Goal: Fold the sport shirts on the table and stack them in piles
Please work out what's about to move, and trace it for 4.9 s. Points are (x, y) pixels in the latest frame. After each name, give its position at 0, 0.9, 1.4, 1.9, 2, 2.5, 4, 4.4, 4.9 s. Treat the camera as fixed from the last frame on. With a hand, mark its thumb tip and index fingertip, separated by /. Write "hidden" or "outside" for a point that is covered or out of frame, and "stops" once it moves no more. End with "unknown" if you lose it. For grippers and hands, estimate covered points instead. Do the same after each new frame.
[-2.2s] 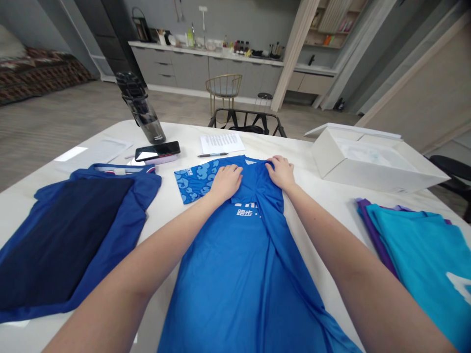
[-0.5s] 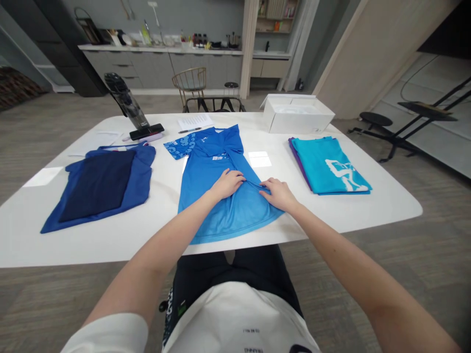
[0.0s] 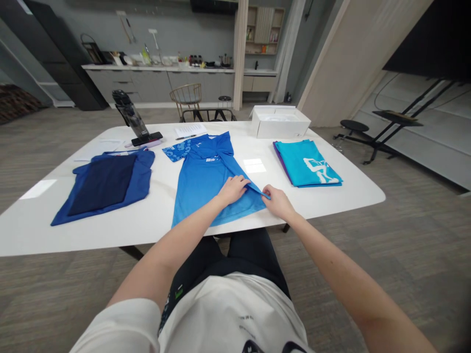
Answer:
bright blue sport shirt with patterned sleeves: (213, 181) (210, 183) (209, 184) (210, 184) (209, 184) (212, 184) (218, 192) (213, 184) (211, 184)
left hand: (245, 188)/(250, 183) (239, 210)/(243, 209) (228, 217)/(233, 217) (230, 225)/(232, 224) (231, 224)/(230, 225) (233, 222)/(231, 221) (225, 180)/(224, 169) (211, 162)/(213, 157) (169, 146)/(167, 148)
right hand: (264, 196)/(262, 194) (258, 210)/(253, 202) (256, 215)/(247, 211) (252, 218)/(250, 219) (251, 217)/(250, 219) (250, 218)/(252, 217) (216, 149)/(217, 145) (206, 144)/(209, 140) (189, 139)/(189, 140)

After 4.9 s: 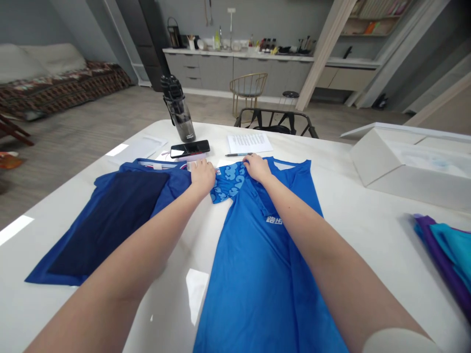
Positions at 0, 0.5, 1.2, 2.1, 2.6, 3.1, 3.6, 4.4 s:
bright blue sport shirt with patterned sleeves: (261, 255) (271, 257) (280, 271) (284, 298) (287, 309) (292, 319) (306, 340) outside
left hand: (214, 170)/(210, 169) (255, 156)/(245, 163) (286, 194)/(285, 183) (281, 231)/(276, 220) (269, 276)/(258, 266) (262, 322)/(257, 310) outside/(262, 352) outside
right hand: (245, 162)/(243, 162) (258, 154)/(254, 154) (302, 185)/(309, 190) (300, 205)/(299, 201) (278, 254)/(265, 240) (282, 277)/(275, 269) (292, 317)/(282, 301) outside

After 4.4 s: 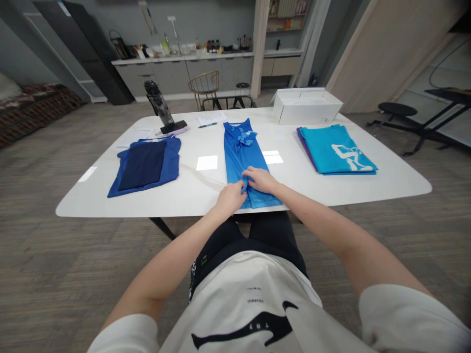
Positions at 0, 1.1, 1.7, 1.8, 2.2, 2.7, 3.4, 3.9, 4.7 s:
bright blue sport shirt with patterned sleeves: (248, 167) (247, 166) (247, 169) (248, 168) (247, 166) (246, 158) (244, 150) (244, 144) (243, 142)
left hand: (243, 192)/(244, 189) (245, 204)/(252, 205) (229, 206)/(241, 204) (231, 206)/(240, 204) (239, 199)/(242, 200) (239, 181)/(243, 182) (235, 149)/(233, 149) (232, 135)/(232, 136) (231, 119)/(231, 121)
right hand: (249, 180)/(242, 178) (252, 195)/(249, 191) (278, 196)/(272, 198) (283, 196)/(276, 199) (275, 197)/(272, 197) (269, 182)/(270, 184) (255, 149)/(260, 151) (256, 135)/(257, 138) (251, 123)/(253, 125)

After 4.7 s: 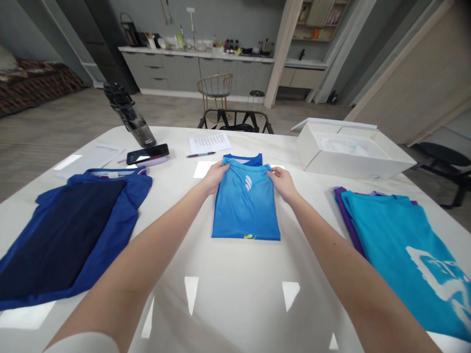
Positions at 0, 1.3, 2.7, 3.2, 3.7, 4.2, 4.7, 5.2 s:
bright blue sport shirt with patterned sleeves: (247, 199) (245, 192) (244, 191) (244, 191) (244, 194) (243, 206) (240, 287) (241, 270)
left hand: (233, 163)/(233, 163) (242, 164)/(236, 157) (240, 208)/(237, 193) (232, 232)/(229, 211) (212, 238)/(224, 223) (209, 247)/(217, 244) outside (218, 247)/(223, 235)
right hand: (265, 171)/(267, 173) (249, 162)/(257, 156) (247, 208)/(252, 194) (255, 231)/(255, 213) (267, 239)/(264, 224) (275, 251)/(264, 247) outside (264, 243)/(265, 229)

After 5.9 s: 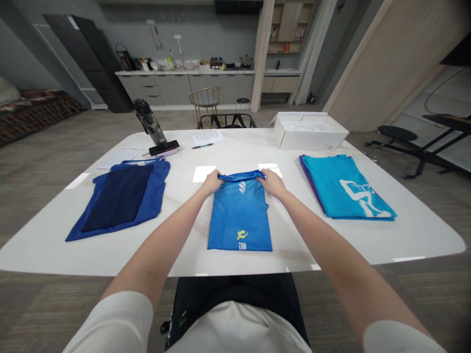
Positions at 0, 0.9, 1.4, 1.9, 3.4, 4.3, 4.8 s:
bright blue sport shirt with patterned sleeves: (240, 213) (369, 198) (357, 195) (328, 188) (340, 185) stops
left hand: (225, 181)/(223, 177) (377, 154)/(375, 152) (335, 158)/(331, 158) unknown
right hand: (258, 177)/(257, 176) (456, 173)/(437, 173) (387, 157)/(381, 159) (344, 162)/(345, 160) (337, 161)/(338, 157) (359, 204)/(363, 194) (291, 192)/(288, 191)

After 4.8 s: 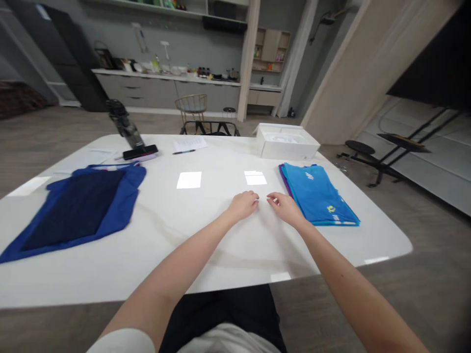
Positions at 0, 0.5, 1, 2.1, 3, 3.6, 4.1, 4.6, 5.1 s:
dark navy shirt: (76, 207) (76, 207) (73, 206) (216, 184) (228, 189) (223, 198) (220, 201) stops
left hand: (256, 201)/(258, 199) (132, 202)/(138, 200) (85, 197)/(90, 199) (253, 213)/(251, 215) (239, 179)/(237, 175) (227, 181)/(227, 184) (218, 175)/(219, 179) (225, 180)/(221, 169) (220, 175)/(219, 175)
right hand: (268, 199)/(266, 198) (156, 205)/(156, 205) (138, 209)/(138, 212) (249, 186)/(248, 185) (233, 201)/(234, 203) (238, 211)/(240, 213) (227, 178)/(232, 183) (223, 172)/(227, 172) (223, 176)/(222, 176)

